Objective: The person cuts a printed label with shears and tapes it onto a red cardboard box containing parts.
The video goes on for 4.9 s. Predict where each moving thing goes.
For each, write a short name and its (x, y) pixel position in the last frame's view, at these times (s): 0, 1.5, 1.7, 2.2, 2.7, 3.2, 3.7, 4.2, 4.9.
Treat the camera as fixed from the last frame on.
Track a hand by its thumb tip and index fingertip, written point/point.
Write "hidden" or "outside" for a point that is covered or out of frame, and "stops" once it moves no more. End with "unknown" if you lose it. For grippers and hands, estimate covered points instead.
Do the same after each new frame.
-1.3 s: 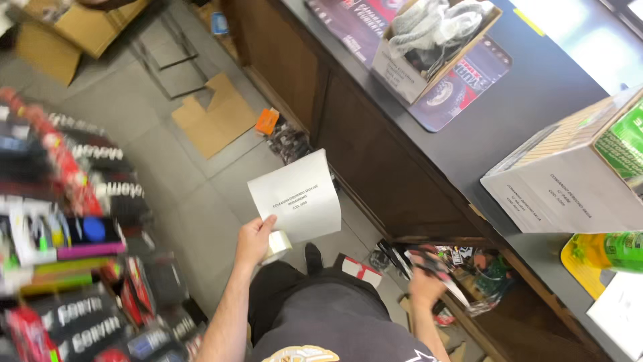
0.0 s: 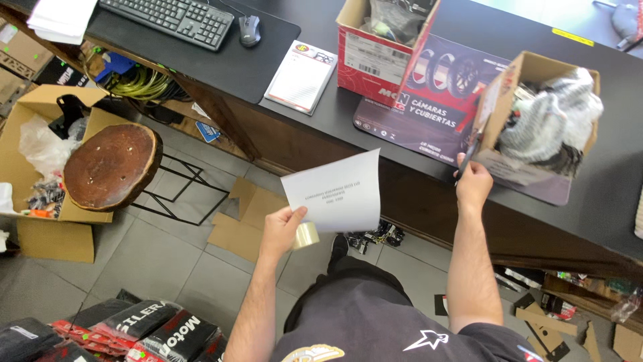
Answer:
white printed paper label: (335, 193) (343, 138) (357, 158) (365, 187) (356, 205) (351, 149) (347, 138) (345, 131) (341, 136)
roll of clear packing tape: (304, 234) (273, 111) (266, 65) (273, 69) stops
red and black shears: (466, 159) (459, 144) stops
red cardboard box of parts: (384, 45) (384, 45) (384, 45) (393, 14) (379, 62) (370, 65) stops
left hand: (307, 208)/(305, 224) (290, 98)/(290, 96) (285, 60)/(278, 62) (374, 68)/(375, 33) (388, 91)/(386, 83) (303, 103)/(292, 91) (315, 110)/(308, 110) (315, 106)/(310, 109) (310, 103)/(309, 109)
right hand: (459, 154)/(458, 165) (359, 153)/(361, 154) (379, 169)/(378, 170) (388, 203)/(388, 204) (388, 217)/(390, 214) (374, 159)/(378, 159) (378, 151)/(381, 154) (387, 138)/(403, 134) (395, 132)/(397, 133)

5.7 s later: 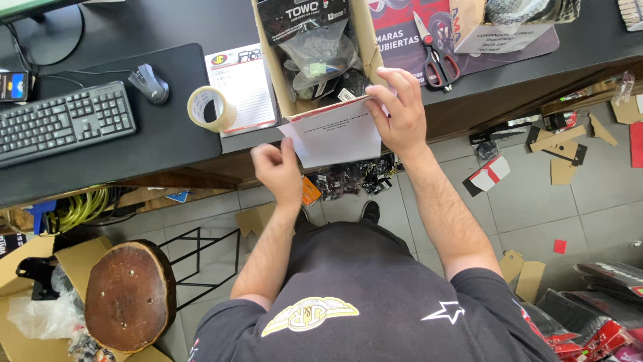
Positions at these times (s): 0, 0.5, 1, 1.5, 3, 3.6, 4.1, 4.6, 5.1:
white printed paper label: (334, 136) (322, 138) (330, 139) (324, 135) (324, 177) (313, 165) (280, 111) (340, 106) (347, 111)
red cardboard box of parts: (320, 50) (317, 58) (318, 63) (317, 65) (310, 48) outside (298, 4) stops
left hand: (286, 139)/(280, 159) (330, 157)/(335, 151) (339, 152)/(344, 153) (324, 148)/(330, 142) (298, 188)/(302, 192) (302, 175)/(311, 182) (319, 155)/(322, 157) (331, 148)/(332, 168) (351, 140)/(348, 147)
right hand: (371, 97)/(370, 90) (356, 113)/(361, 111) (361, 113)/(360, 110) (363, 112)/(358, 110) (345, 112)/(346, 105) (309, 3)/outside (356, 167)/(372, 113) (374, 125)/(375, 123) (425, 82)/(433, 87)

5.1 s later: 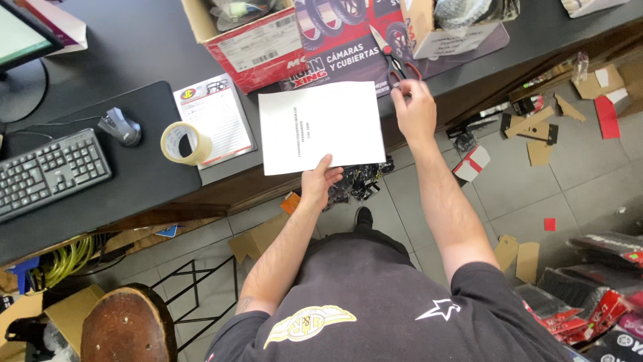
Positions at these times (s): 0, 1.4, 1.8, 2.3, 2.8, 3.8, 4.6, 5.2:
white printed paper label: (321, 127) (320, 113) (321, 113) (318, 116) (320, 117) (320, 118) (319, 122) (321, 123)
red and black shears: (396, 61) (374, 198) (368, 194) (367, 192) (367, 188) stops
left hand: (329, 154)/(328, 161) (352, 144)/(350, 151) (346, 142)/(345, 149) (346, 143)/(345, 150) (347, 143)/(346, 151) (348, 143)/(347, 152) (347, 151)/(348, 159) (348, 153)/(348, 160)
right hand: (391, 90)/(400, 93) (359, 225)/(360, 213) (360, 212)/(360, 216) (359, 204)/(359, 217) (358, 200)/(359, 214) (359, 199)/(361, 215) (359, 197)/(360, 211) (358, 195)/(359, 210)

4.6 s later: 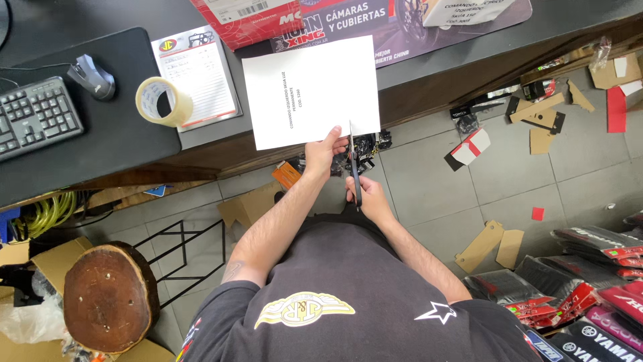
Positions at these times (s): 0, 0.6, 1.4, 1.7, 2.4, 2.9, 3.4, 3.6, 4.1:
white printed paper label: (311, 93) (314, 94) (313, 94) (316, 93) (320, 91) (323, 93) stops
red and black shears: (355, 167) (355, 165) (354, 161) (355, 159) (357, 154) (359, 150) (359, 147) (362, 142) (363, 138)
left hand: (339, 127)/(340, 136) (340, 129)/(339, 137) (341, 128)/(340, 134) (342, 128)/(342, 135) (347, 131)/(346, 139) (348, 133)/(348, 142) (350, 133)/(349, 142) (352, 135)/(351, 146) (351, 136)/(351, 148)
right hand: (347, 178)/(347, 191) (346, 175)/(346, 191) (344, 170)/(344, 186) (346, 168)/(346, 183) (347, 165)/(348, 178) (349, 160)/(348, 177) (348, 154)/(350, 173) (350, 151)/(351, 170) (350, 147)/(352, 167)

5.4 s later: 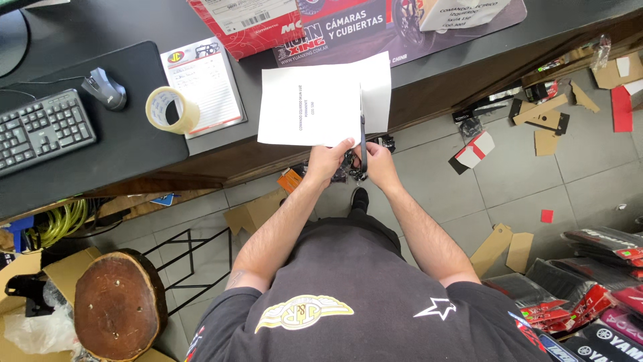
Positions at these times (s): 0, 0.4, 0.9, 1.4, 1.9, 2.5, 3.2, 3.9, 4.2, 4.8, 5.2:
white printed paper label: (320, 103) (316, 103) (310, 105) (308, 103) (306, 104) (307, 105) (303, 86) (261, 114) (238, 118) (222, 131) (223, 135)
red and black shears: (363, 132) (361, 126) (358, 120) (358, 113) (358, 111) (361, 107) (360, 81) (377, 26) (368, 28) (368, 42) (368, 42)
white paper offcut strip: hidden hidden hidden hidden hidden hidden hidden (401, 28) (401, 15) (403, 35) (404, 51)
left hand: (350, 141)/(342, 152) (351, 140)/(342, 152) (348, 141)/(340, 152) (348, 140)/(340, 149) (347, 141)/(340, 149) (349, 143)/(342, 152) (351, 123)/(343, 132) (290, 155)/(293, 162) (258, 167)/(262, 163) (237, 184)/(244, 180) (239, 192)/(240, 188)
right hand: (352, 146)/(354, 161) (352, 143)/(352, 157) (353, 139)/(352, 154) (352, 132)/(353, 149) (352, 130)/(350, 144) (354, 124)/(353, 138) (354, 101)/(351, 114) (374, 58)/(391, 60) (377, 49)/(395, 37) outside unknown

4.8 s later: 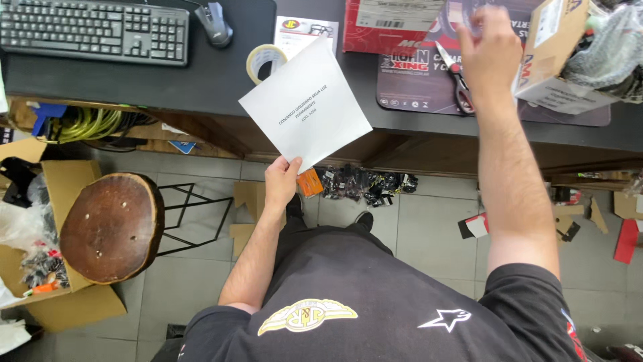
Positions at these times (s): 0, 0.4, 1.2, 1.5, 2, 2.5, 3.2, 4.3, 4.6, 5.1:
white printed paper label: (305, 107) (304, 111) (371, 136) (382, 114) (377, 135) (374, 143) stops
red cardboard box of parts: (392, 22) (393, 32) (396, 52) (396, 52) (399, 57) (387, 80) stops
white paper offcut strip: (508, 93) (510, 108) stops
left hand: (298, 159)/(302, 158) (294, 167)/(294, 164) (336, 158)/(336, 159) (346, 125)/(330, 110) (339, 125)/(336, 127) (331, 130)/(328, 130) (327, 128)/(326, 127) (313, 128)/(325, 136) (313, 129)/(326, 134) (316, 116)/(328, 131)

